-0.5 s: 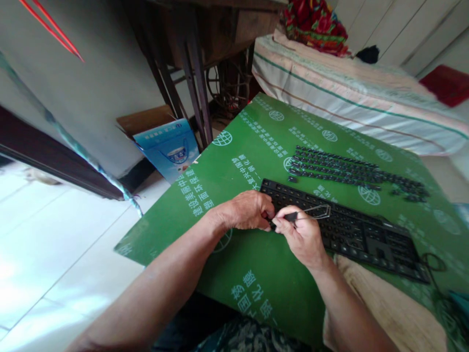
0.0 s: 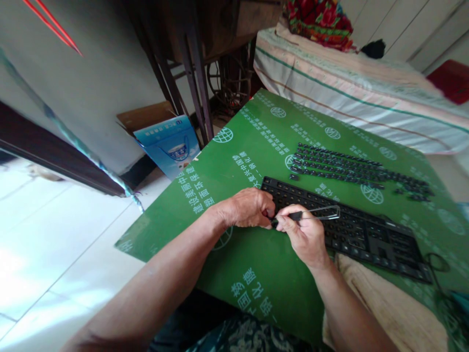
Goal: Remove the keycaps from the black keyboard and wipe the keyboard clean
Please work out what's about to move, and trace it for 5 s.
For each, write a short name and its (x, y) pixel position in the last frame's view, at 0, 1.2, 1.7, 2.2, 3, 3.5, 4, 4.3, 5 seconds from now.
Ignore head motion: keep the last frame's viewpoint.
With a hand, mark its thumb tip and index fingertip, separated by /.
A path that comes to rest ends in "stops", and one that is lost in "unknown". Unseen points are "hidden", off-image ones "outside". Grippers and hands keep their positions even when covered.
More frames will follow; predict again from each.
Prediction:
wire keycap puller with black handle: (298, 216) (297, 213) (295, 212) (300, 206) (313, 177) (313, 176) (315, 177) (338, 174) (304, 204)
small black keycap: (273, 224) (280, 205) (279, 209) (285, 204) (304, 177) stops
left hand: (270, 226)/(270, 225) (277, 209)/(277, 206) (279, 209)/(278, 212) (281, 205)/(277, 211) (278, 204)/(273, 209) (278, 205)/(271, 209) (278, 205)/(273, 208) (278, 206)/(274, 209) (271, 221)/(275, 218)
right hand: (280, 218)/(281, 219) (293, 212)/(282, 199) (281, 213)/(277, 209) (286, 208)/(284, 204) (299, 180)/(301, 178) (299, 181)/(301, 177) (302, 179)/(303, 175) (331, 169)/(316, 175) (290, 200)/(286, 210)

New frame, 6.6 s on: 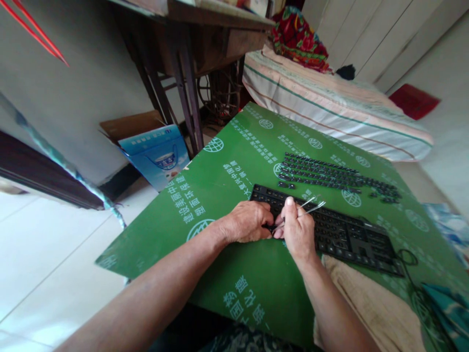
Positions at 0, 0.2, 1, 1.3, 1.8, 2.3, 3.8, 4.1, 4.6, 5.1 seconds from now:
wire keycap puller with black handle: (291, 216) (293, 216) (308, 217) (301, 222) (283, 220) (307, 185) (304, 183) (305, 183) (335, 186) (345, 229)
small black keycap: (272, 231) (272, 231) (273, 221) (275, 218) (276, 211) (301, 184) (299, 185) (299, 185) (302, 183) (302, 183)
left hand: (268, 234)/(268, 234) (269, 234)/(268, 234) (271, 227)/(274, 229) (276, 220)/(275, 225) (278, 214)/(272, 221) (277, 215)/(270, 222) (277, 217)/(272, 223) (278, 217)/(272, 223) (276, 219)/(273, 225) (278, 226)/(278, 228)
right hand: (288, 199)/(280, 219) (294, 201)/(283, 220) (322, 202)/(302, 214) (290, 214)/(283, 210) (280, 217)/(274, 212) (298, 189)/(297, 186) (296, 188)/(295, 184) (296, 188)/(295, 183) (327, 176)/(318, 186) (334, 218)/(324, 227)

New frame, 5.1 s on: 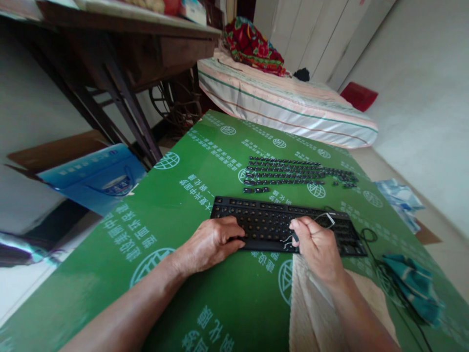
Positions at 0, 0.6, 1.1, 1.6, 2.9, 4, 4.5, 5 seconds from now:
wire keycap puller with black handle: (306, 231) (304, 238) (293, 236) (283, 233) (273, 232) (281, 232) stops
left hand: (243, 242)/(245, 244) (244, 244)/(241, 251) (245, 244)/(243, 251) (245, 247)/(243, 251) (260, 252)/(254, 250) (265, 252)/(259, 248) (266, 255)/(262, 247) (267, 255)/(262, 247)
right hand: (294, 223)/(289, 232) (289, 232)/(285, 243) (281, 228)/(280, 243) (264, 240)/(270, 239) (256, 232)/(264, 242) (263, 230)/(272, 243) stops

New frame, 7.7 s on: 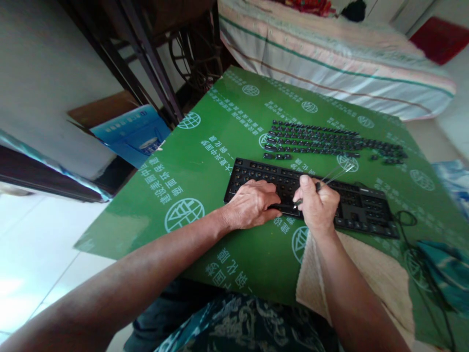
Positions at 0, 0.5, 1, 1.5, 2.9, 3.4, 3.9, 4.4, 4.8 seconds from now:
wire keycap puller with black handle: (317, 188) (330, 185) (347, 190) (305, 199) (329, 171) (334, 164) (339, 156) (332, 154) (323, 154)
long black spacebar keycap: (285, 208) (287, 203) (297, 187) (286, 184) (300, 170) (306, 161) (314, 153) (313, 154) (309, 156)
left hand: (282, 214)/(277, 208) (280, 207)/(277, 208) (279, 193)/(280, 200) (276, 191)/(280, 195) (271, 186)/(276, 182) (272, 186)/(277, 187) (271, 189)/(276, 189) (272, 191)/(275, 193) (272, 193)/(275, 194)
right hand: (300, 178)/(295, 197) (325, 174)/(307, 191) (336, 175)/(320, 173) (297, 192)/(289, 182) (307, 176)/(303, 187) (313, 168)/(310, 179) (318, 161)/(316, 171) (316, 163)/(316, 162) (313, 162)/(310, 159)

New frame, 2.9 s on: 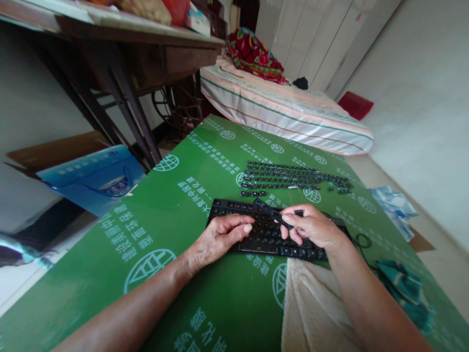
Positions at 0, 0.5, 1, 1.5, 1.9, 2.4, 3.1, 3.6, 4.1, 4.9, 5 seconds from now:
wire keycap puller with black handle: (299, 211) (302, 204) (305, 196) (301, 192) (295, 190) (293, 191) (290, 191) (289, 189) (290, 190) stops
long black spacebar keycap: (274, 214) (278, 205) (284, 198) (285, 194) (283, 194) stops
left hand: (251, 230)/(256, 224) (252, 230)/(257, 229) (251, 233)/(256, 231) (252, 234)/(255, 235) stops
right hand: (282, 217)/(280, 226) (286, 209)/(285, 218) (290, 201)/(290, 209) (289, 200)/(289, 199) (287, 199)/(285, 195) (287, 196)/(283, 193) (286, 196)/(283, 193) (286, 196)/(283, 193) stops

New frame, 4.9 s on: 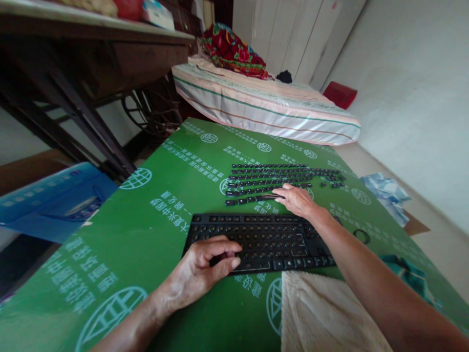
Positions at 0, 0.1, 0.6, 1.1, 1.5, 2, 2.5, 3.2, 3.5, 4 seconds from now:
wire keycap puller with black handle: (281, 196) (281, 196) (287, 193) (324, 205) (332, 248) (318, 255) (301, 249) (301, 248) (301, 250) (293, 251)
left hand: (238, 261)/(244, 255) (239, 260)/(244, 254) (239, 260)/(245, 254) (240, 258)/(244, 254) (240, 258)/(244, 253) (242, 261)/(246, 255) (266, 267)/(269, 262) (270, 272)/(277, 263) stops
right hand: (277, 200)/(272, 194) (277, 200)/(272, 193) (281, 195)/(280, 191) (309, 201)/(304, 209) (310, 243)/(308, 247) (297, 248)/(293, 259) (283, 252)/(288, 262) (280, 248)/(284, 257) (281, 248)/(287, 261) (277, 248)/(283, 263)

